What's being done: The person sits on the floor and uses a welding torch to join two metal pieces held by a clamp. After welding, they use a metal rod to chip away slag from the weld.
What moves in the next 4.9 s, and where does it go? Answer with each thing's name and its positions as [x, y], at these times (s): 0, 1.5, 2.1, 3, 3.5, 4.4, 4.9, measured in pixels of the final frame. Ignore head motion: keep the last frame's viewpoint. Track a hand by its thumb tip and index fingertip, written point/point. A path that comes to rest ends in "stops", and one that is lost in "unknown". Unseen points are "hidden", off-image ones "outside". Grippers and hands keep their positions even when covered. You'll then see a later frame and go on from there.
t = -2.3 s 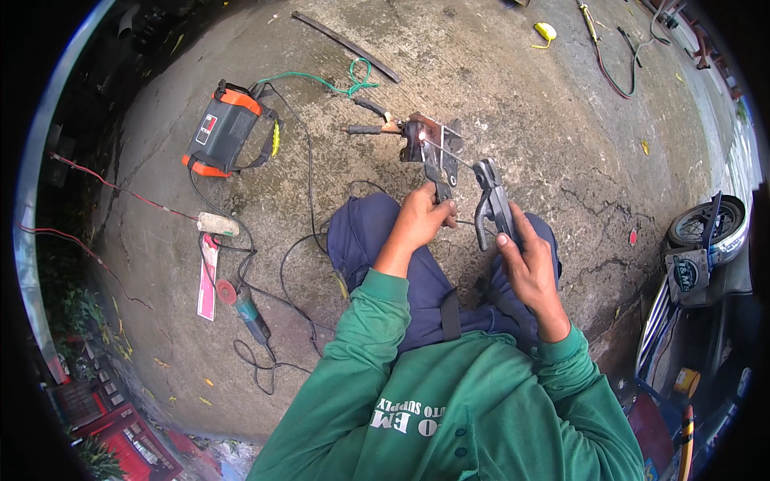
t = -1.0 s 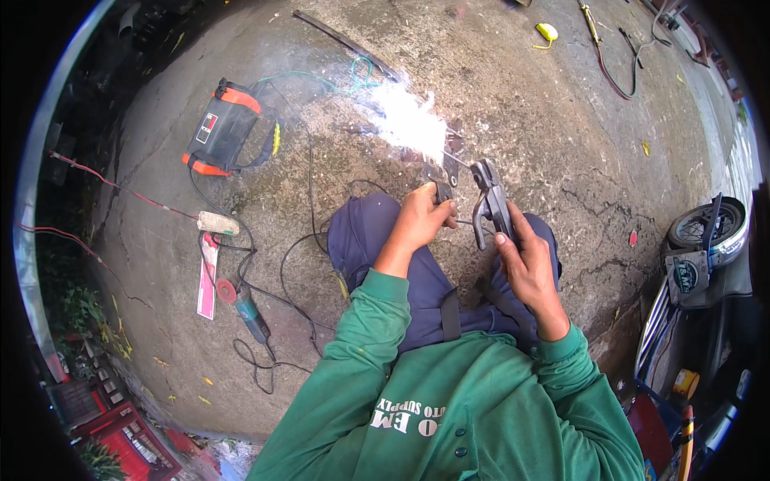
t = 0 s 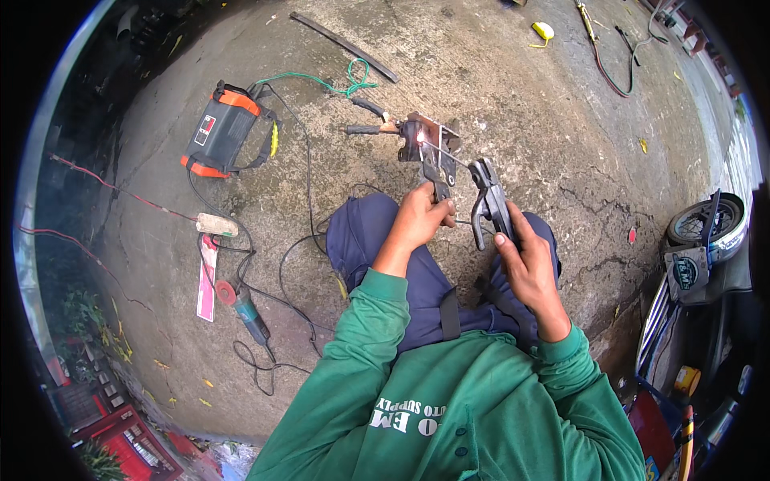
metal bracket with handle arm: [430, 148] [431, 153] [430, 152] [430, 148] [430, 147] [435, 165] [441, 166]

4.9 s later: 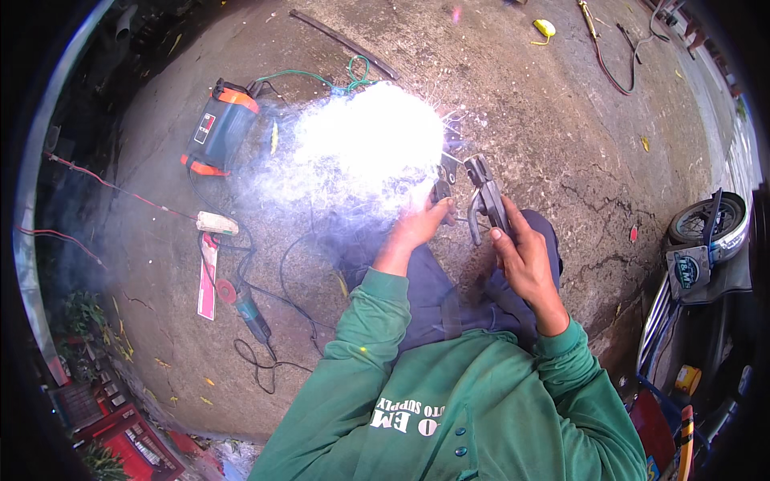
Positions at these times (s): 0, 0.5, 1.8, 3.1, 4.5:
metal bracket with handle arm: [440, 164] [429, 146] [427, 147] hidden [429, 148]

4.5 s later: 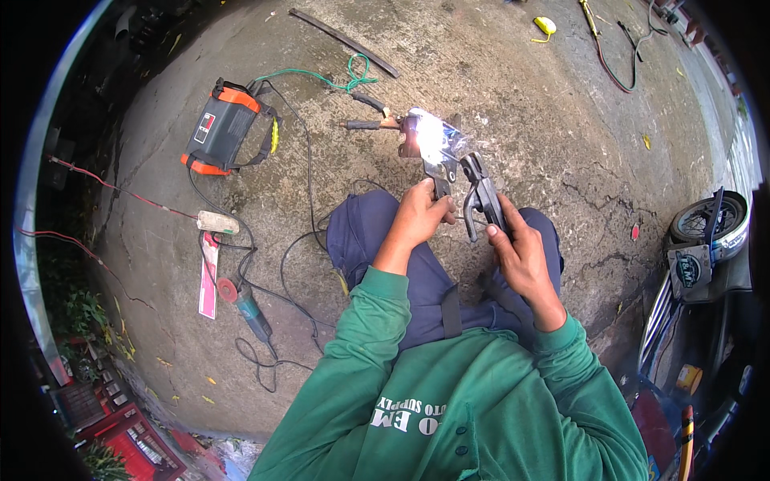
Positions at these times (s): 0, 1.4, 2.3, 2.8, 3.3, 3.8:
black electrode holder with welding rod: [484, 194] [481, 193] [618, 171] [571, 135] [541, 155] [534, 148]
metal bracket with handle arm: [431, 146] [429, 148] [408, 132] [420, 100] [429, 99] [447, 94]
copper ground clamp with black grips: [380, 118] [380, 118] [366, 106] [401, 50] [441, 47] [459, 57]
left hand: [449, 198]/[444, 199] [449, 199]/[446, 196] [414, 177]/[412, 183] [401, 145]/[390, 145] [394, 136]/[389, 125] [410, 119]/[410, 104]
right hand: [491, 229]/[498, 198] [489, 228]/[497, 197] [617, 185]/[608, 187] [561, 148]/[568, 144] [530, 165]/[545, 163] [523, 159]/[539, 154]

